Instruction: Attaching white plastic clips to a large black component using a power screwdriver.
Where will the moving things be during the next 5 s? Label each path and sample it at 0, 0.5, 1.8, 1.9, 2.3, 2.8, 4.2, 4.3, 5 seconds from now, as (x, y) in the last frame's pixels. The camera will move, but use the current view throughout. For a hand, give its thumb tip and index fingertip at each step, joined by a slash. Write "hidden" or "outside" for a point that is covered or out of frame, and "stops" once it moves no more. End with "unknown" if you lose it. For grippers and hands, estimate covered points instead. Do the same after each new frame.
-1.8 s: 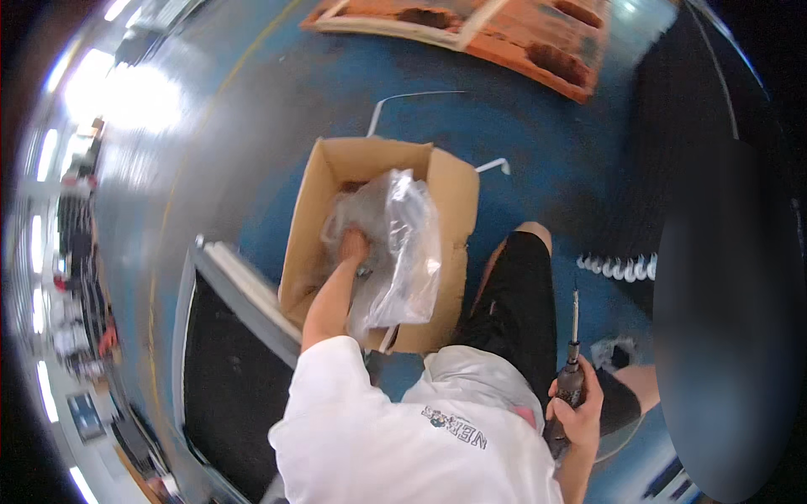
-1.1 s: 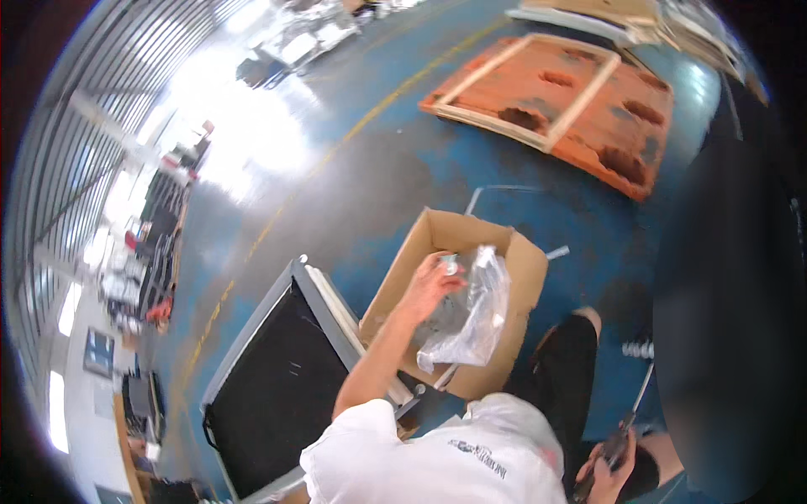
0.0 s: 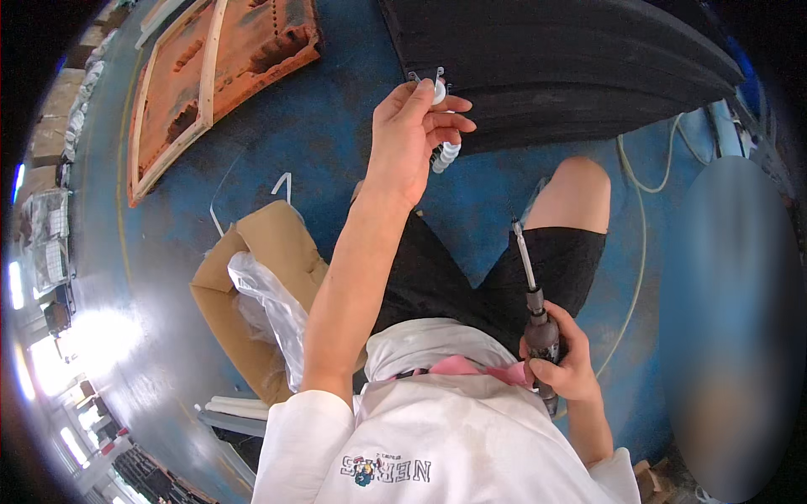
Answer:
power screwdriver: (541, 338) (529, 278) (501, 228) (497, 225) (490, 225) (491, 217) (489, 194) stops
left hand: (426, 80)/(446, 89) (422, 79)/(443, 93) (420, 79)/(435, 96) (420, 79)/(435, 96) (419, 80)/(432, 96) (415, 84)/(427, 100) (416, 72)/(424, 87) (417, 71)/(425, 86) (412, 69)/(417, 84)
right hand: (532, 364)/(537, 302) (518, 299)/(521, 239) (497, 232)/(483, 188) (495, 233)/(480, 190) (490, 235)/(475, 190) (486, 227)/(473, 183) (487, 197)/(474, 162) (488, 197)/(473, 163) (484, 191)/(471, 155)

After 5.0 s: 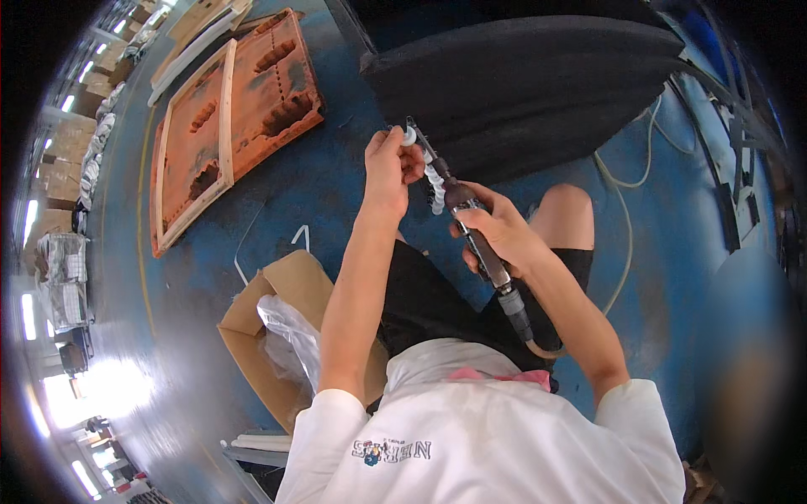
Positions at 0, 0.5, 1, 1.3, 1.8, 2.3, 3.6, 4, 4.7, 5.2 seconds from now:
power screwdriver: (473, 220) (598, 261) (611, 292) (620, 288) (620, 278) (597, 247) (491, 294) (485, 302) (476, 305) (453, 272)
left hand: (398, 127)/(404, 139) (419, 164)/(422, 163) (540, 226)/(543, 220) (541, 225)/(540, 221) (562, 230)/(568, 238) (518, 215)/(523, 223) (393, 233)/(397, 228) (395, 220)/(403, 216) (406, 204)/(410, 212) (408, 155)/(412, 169)
right hand: (462, 215)/(453, 190) (584, 265)/(591, 225) (620, 299)/(627, 267) (625, 292)/(621, 258) (620, 280)/(623, 254) (596, 244)/(598, 217) (485, 304)/(481, 266) (471, 318)/(466, 277) (465, 319)/(457, 279) (438, 281)/(439, 239)

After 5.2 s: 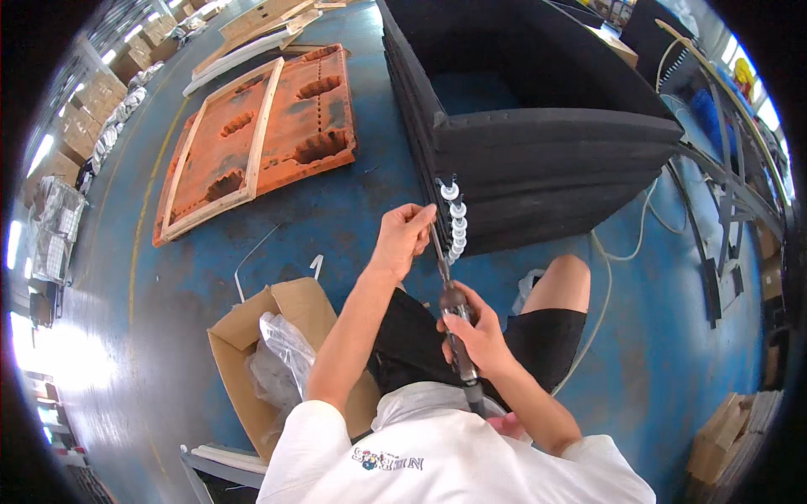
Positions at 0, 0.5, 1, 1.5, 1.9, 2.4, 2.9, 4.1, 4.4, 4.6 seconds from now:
power screwdriver: (456, 315) (438, 292) (433, 291) (432, 283) (430, 283) (424, 281) (437, 287) (447, 368) (444, 368) (438, 361)
left hand: (432, 211)/(433, 223) (436, 197)/(438, 201) (430, 193)/(448, 207) (428, 192)/(447, 210) (410, 247)/(415, 244) (392, 294)/(401, 295) (378, 304)/(384, 304) (349, 334)/(356, 335) (350, 336)/(353, 339) (281, 346)/(287, 352)
right hand: (445, 320)/(447, 287) (427, 289)/(440, 261) (430, 287)/(436, 260) (431, 282)/(434, 255) (429, 277)/(434, 251) (424, 274)/(430, 248) (430, 288)/(436, 258) (449, 384)/(427, 354) (447, 381)/(419, 351) (443, 379)/(419, 345)

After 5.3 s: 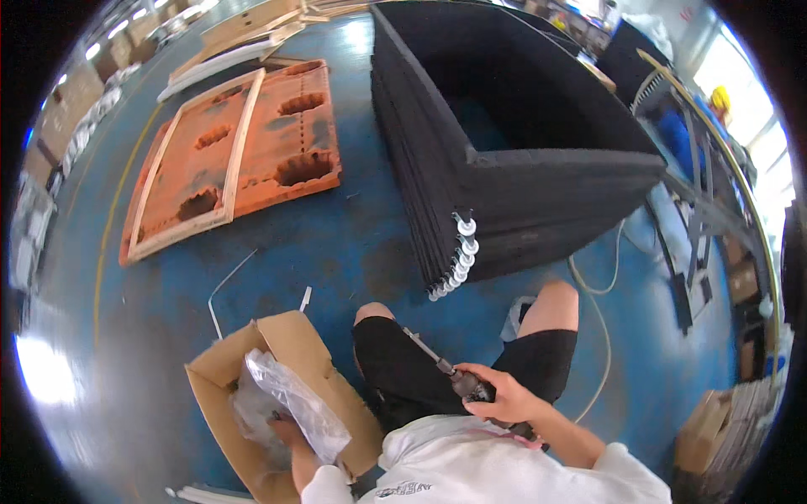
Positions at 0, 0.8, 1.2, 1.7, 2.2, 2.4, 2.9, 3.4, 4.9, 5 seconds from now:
power screwdriver: (473, 387) (504, 377) (532, 385) (532, 390) (536, 392) (540, 377) (521, 322) (514, 313) stops
white plastic roller clip: hidden (226, 397) (436, 288) (470, 226) (472, 212) stops
left hand: (292, 388)/(295, 392) (234, 400)/(238, 396) (425, 291)/(428, 278) (468, 233)/(478, 227) (464, 205)/(477, 208) (465, 202)/(476, 211) (467, 201)/(475, 211) stops
right hand: (470, 406)/(459, 367) (502, 398)/(492, 361) (527, 400)/(520, 364) (529, 407)/(523, 367) (534, 408)/(528, 369) (540, 393)/(530, 352) (521, 330)/(509, 294) (511, 315)/(502, 282) (519, 309)/(501, 281) (518, 309)/(501, 281)

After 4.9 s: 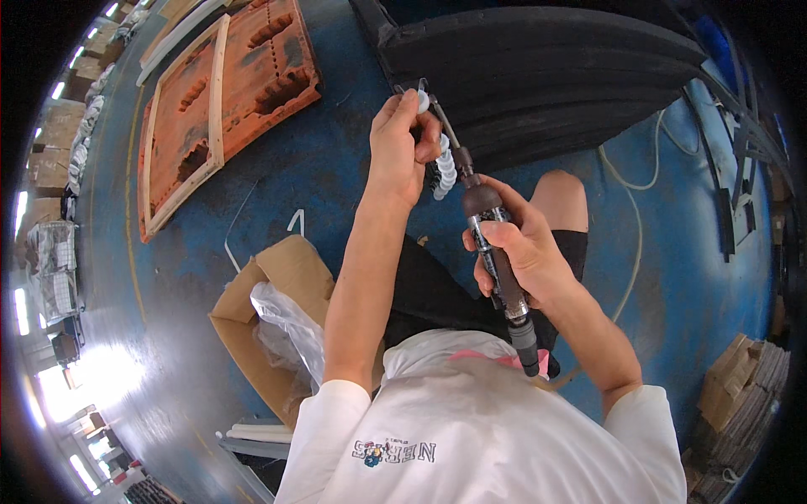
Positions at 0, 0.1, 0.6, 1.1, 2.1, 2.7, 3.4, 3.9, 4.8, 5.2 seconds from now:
power screwdriver: (487, 224) (486, 222) (484, 214) (489, 205) (495, 220) (490, 283) (469, 286) (432, 240) (429, 237) (418, 224)
left hand: (410, 89)/(426, 106) (411, 91)/(425, 108) (413, 93)/(424, 109) (412, 89)/(427, 102) (386, 121)/(401, 122) (393, 193)/(399, 192) (392, 171)/(395, 182) (394, 102)/(406, 111) (380, 9)/(372, 25) (379, 9)/(374, 25)
right hand: (486, 225)/(473, 183) (484, 225)/(474, 183) (478, 220)/(470, 178) (480, 209)/(472, 169) (484, 230)/(480, 176) (479, 300)/(475, 250) (457, 307)/(446, 257) (416, 242)/(421, 196) (426, 231)/(416, 194) (411, 223)/(410, 186)

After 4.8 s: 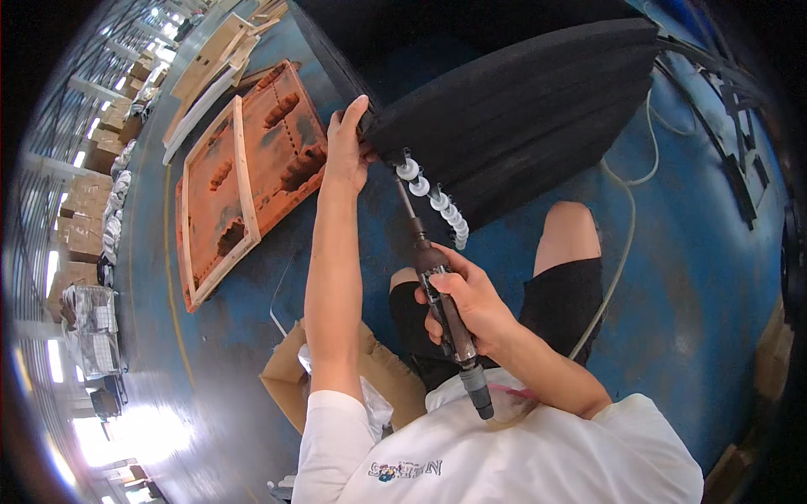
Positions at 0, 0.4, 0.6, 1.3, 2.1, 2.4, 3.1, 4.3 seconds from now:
power screwdriver: (439, 283) (428, 273) (423, 273) (418, 266) (496, 340) (494, 342) (509, 328) (500, 324)
left hand: (362, 96)/(361, 107) (361, 95)/(363, 106) (359, 97)/(362, 108) (359, 97)/(365, 109) (404, 278)/(411, 277) (411, 296)/(416, 301) (364, 377)/(363, 380) (339, 411)/(344, 411)
right hand: (432, 279)/(424, 249) (420, 274)/(419, 243) (414, 272)/(415, 240) (404, 258)/(407, 227) (488, 355)/(476, 321) (492, 359)/(476, 325) (504, 340)/(490, 301) (497, 344)/(484, 308)

